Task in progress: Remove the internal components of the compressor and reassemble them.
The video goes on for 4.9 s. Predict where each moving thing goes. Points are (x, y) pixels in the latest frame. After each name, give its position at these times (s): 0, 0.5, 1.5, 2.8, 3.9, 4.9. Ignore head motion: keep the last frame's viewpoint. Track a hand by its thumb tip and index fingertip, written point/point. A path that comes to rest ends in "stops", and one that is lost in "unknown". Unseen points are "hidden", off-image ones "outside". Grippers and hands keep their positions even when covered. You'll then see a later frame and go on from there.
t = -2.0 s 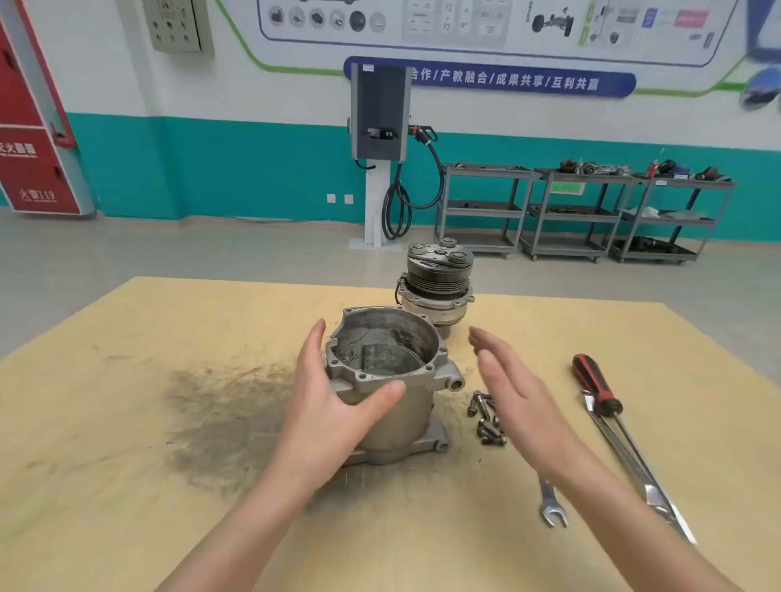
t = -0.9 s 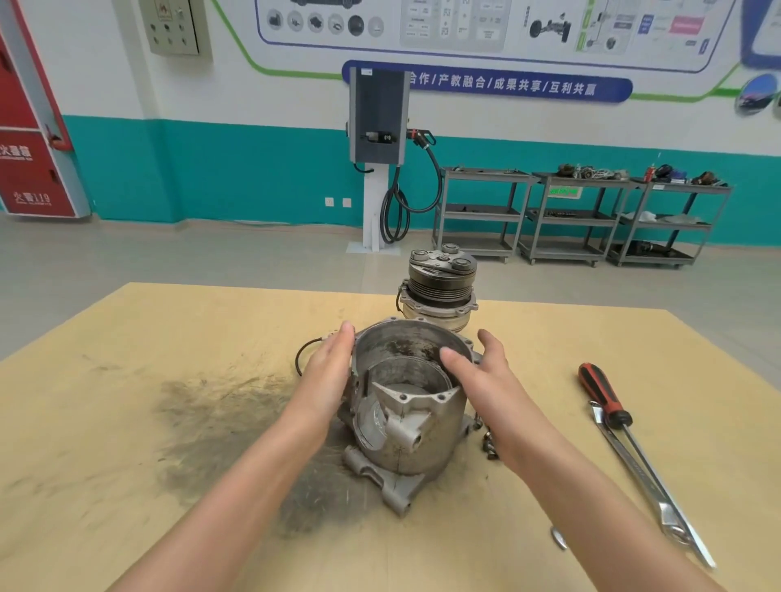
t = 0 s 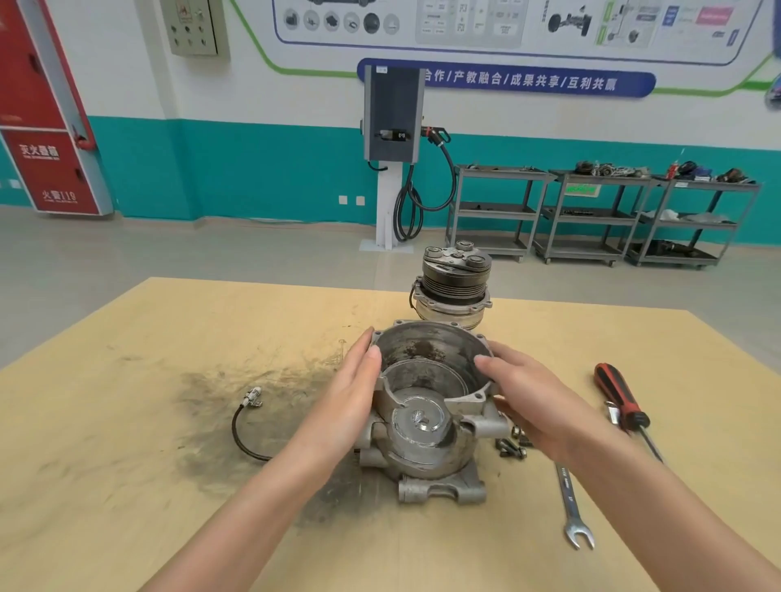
gray metal compressor housing with cable: (428, 409) (434, 398) (434, 398) (434, 398) (428, 395) (349, 365)
compressor pulley and front cover assembly: (453, 284) (453, 284) (452, 291) (449, 294) (448, 296) (454, 317)
left hand: (374, 341)/(373, 315) (353, 381)/(342, 336) (394, 445)/(367, 388) (393, 466)/(356, 375) (405, 403)/(386, 392) (409, 361)/(365, 371)
right hand: (472, 364)/(453, 355) (491, 304)/(484, 300) (418, 275)/(445, 246) (410, 299)/(425, 249) (422, 294)/(424, 251) (434, 314)/(423, 267)

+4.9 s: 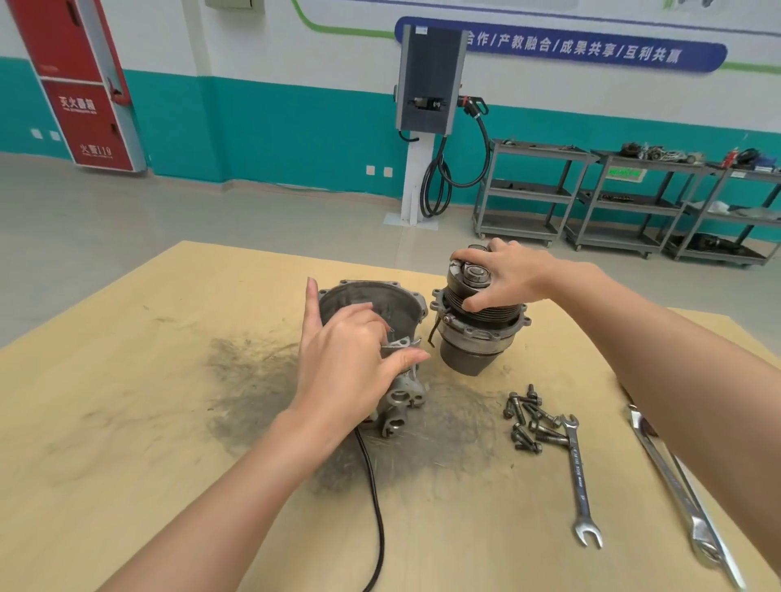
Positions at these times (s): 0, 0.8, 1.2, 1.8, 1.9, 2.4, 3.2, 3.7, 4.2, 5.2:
compressor pulley and front cover assembly: (480, 305) (494, 361) (494, 366) (510, 355) (523, 334) (606, 311) (677, 508) (673, 522) (686, 533) (610, 501)
round gray scroll with center bearing: (469, 358) (482, 434) (494, 403) stops
left hand: (435, 352)/(387, 355) (361, 381)/(323, 312) (338, 395)/(308, 320) (352, 399)/(323, 328) (353, 396)/(323, 327) (352, 401)/(317, 336) (337, 410)/(305, 341) (407, 457)/(438, 428) (296, 370)/(275, 314) (316, 384)/(289, 327)
right hand: (460, 302)/(453, 251) (477, 368)/(452, 295) (476, 374)/(447, 301) (501, 358)/(465, 292) (514, 334)/(478, 270) (596, 305)/(556, 233) (690, 555)/(614, 411) (680, 578)/(619, 415) outside/(640, 399) (614, 544)/(558, 420)

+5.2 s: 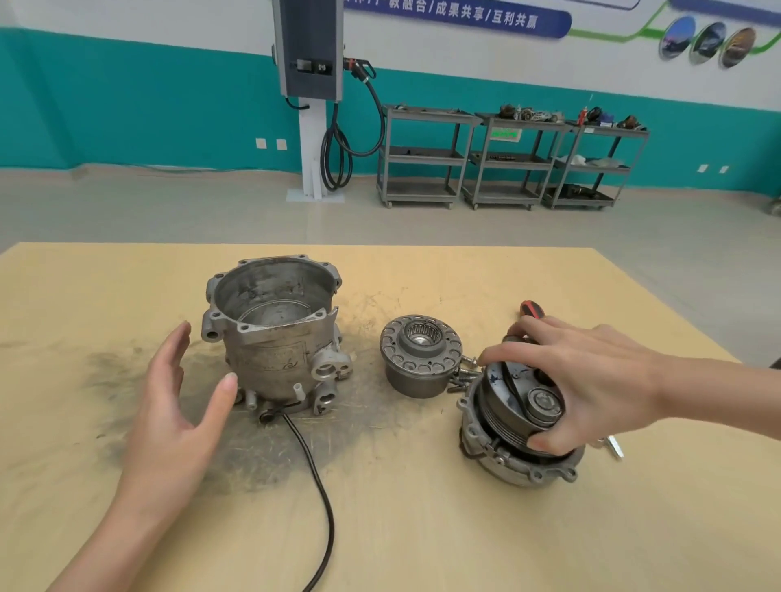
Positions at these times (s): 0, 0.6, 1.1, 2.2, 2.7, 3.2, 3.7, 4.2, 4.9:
compressor pulley and front cover assembly: (525, 417) (506, 391) stops
round gray scroll with center bearing: (421, 354) (421, 354) (418, 356) (266, 268) (275, 284) (268, 295) (268, 301) (268, 293) (278, 309)
left hand: (230, 378)/(185, 321) (247, 387)/(202, 326) (254, 388)/(193, 323) (255, 384)/(180, 320) (258, 389)/(173, 321) (258, 391)/(173, 325) (255, 388)/(180, 322) (258, 389)/(180, 323) (262, 391)/(184, 322)
right hand: (532, 452)/(476, 359) (464, 339)/(426, 290) (408, 392)/(380, 316) (262, 290)/(206, 224) (277, 322)/(228, 249) (256, 255)/(236, 236) (268, 327)/(247, 291) (274, 309)/(231, 252) (265, 323)/(296, 286)

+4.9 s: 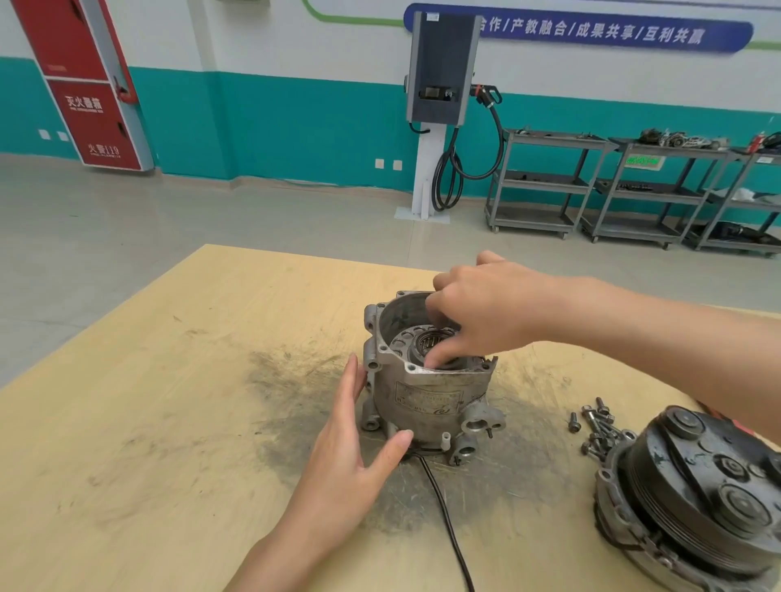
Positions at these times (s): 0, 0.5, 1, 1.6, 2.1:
compressor pulley and front cover assembly: (698, 498) (698, 498) (698, 498) (698, 498) (690, 512)
left hand: (415, 436)/(350, 349) (418, 442)/(359, 354) (412, 438)/(367, 363) (406, 426)/(372, 355) (440, 430)/(417, 371)
right hand: (418, 361)/(445, 324) (411, 354)/(448, 324) (412, 352)/(441, 317) (729, 565)/(639, 398) (721, 571)/(636, 425)

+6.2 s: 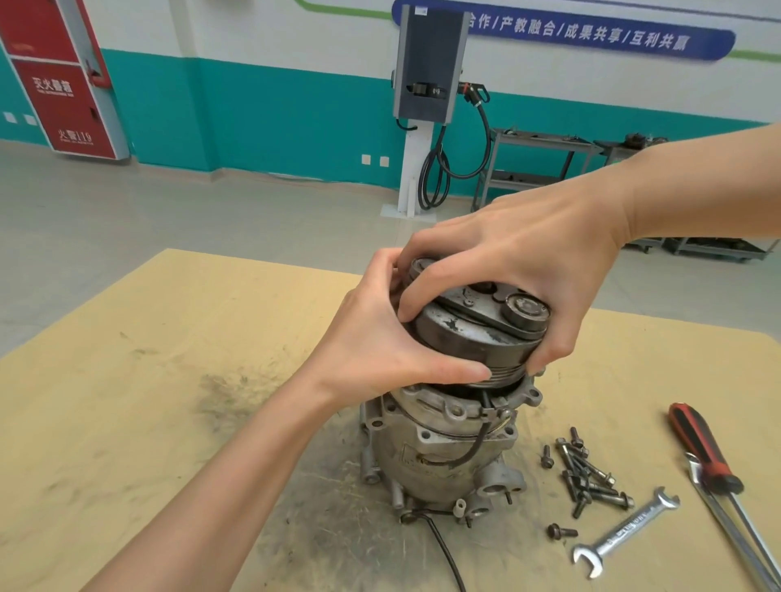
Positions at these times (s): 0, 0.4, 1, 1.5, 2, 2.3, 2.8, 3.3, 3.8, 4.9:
compressor pulley and front cover assembly: (470, 342) (469, 352) (465, 361) (464, 357) (464, 355) (465, 353) (465, 349) (462, 351) stops
left hand: (484, 376)/(435, 264) (479, 390)/(435, 275) (475, 402)/(408, 247) (427, 352)/(382, 276) (412, 337)/(424, 287) (458, 385)/(438, 290) (467, 355)/(444, 298) (445, 329)/(438, 290) (431, 342)/(429, 285) (442, 321)/(441, 286)

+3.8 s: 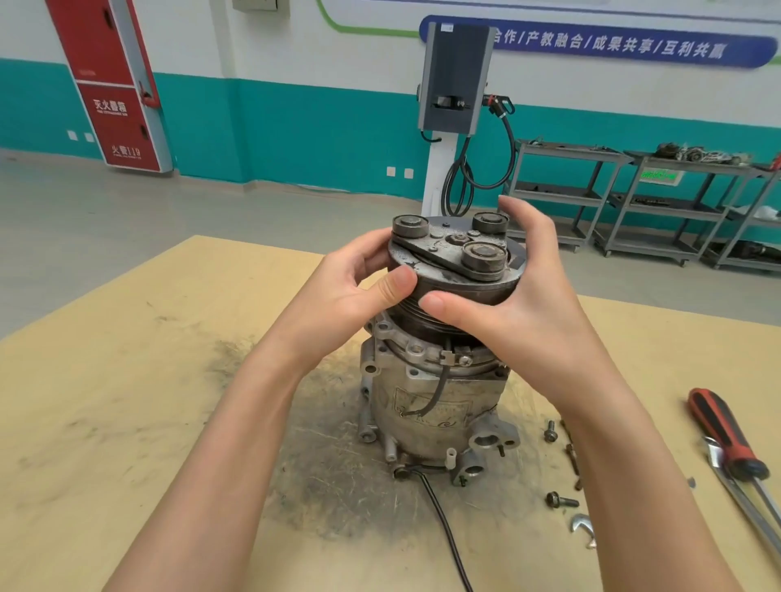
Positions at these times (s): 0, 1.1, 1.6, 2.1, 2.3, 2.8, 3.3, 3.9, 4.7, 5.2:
compressor pulley and front cover assembly: (450, 290) (447, 292) (453, 292) (466, 296) (457, 297) (454, 296) (456, 297) (455, 301) (466, 293) (463, 297)
left hand: (417, 270)/(424, 235) (430, 255)/(436, 236) (442, 278)/(425, 232) (490, 280)/(427, 229) (477, 291)/(415, 237) (449, 287)/(417, 240) (451, 292)/(418, 239) (454, 302)/(415, 247) (492, 284)/(430, 230) (500, 289)/(428, 243)
right hand: (425, 305)/(496, 188) (446, 265)/(506, 184) (455, 275)/(500, 201) (489, 276)/(512, 200) (475, 285)/(499, 209) (469, 287)/(497, 217) (469, 298)/(492, 217) (466, 297)/(493, 211) (492, 276)/(516, 199) (490, 274)/(511, 199)

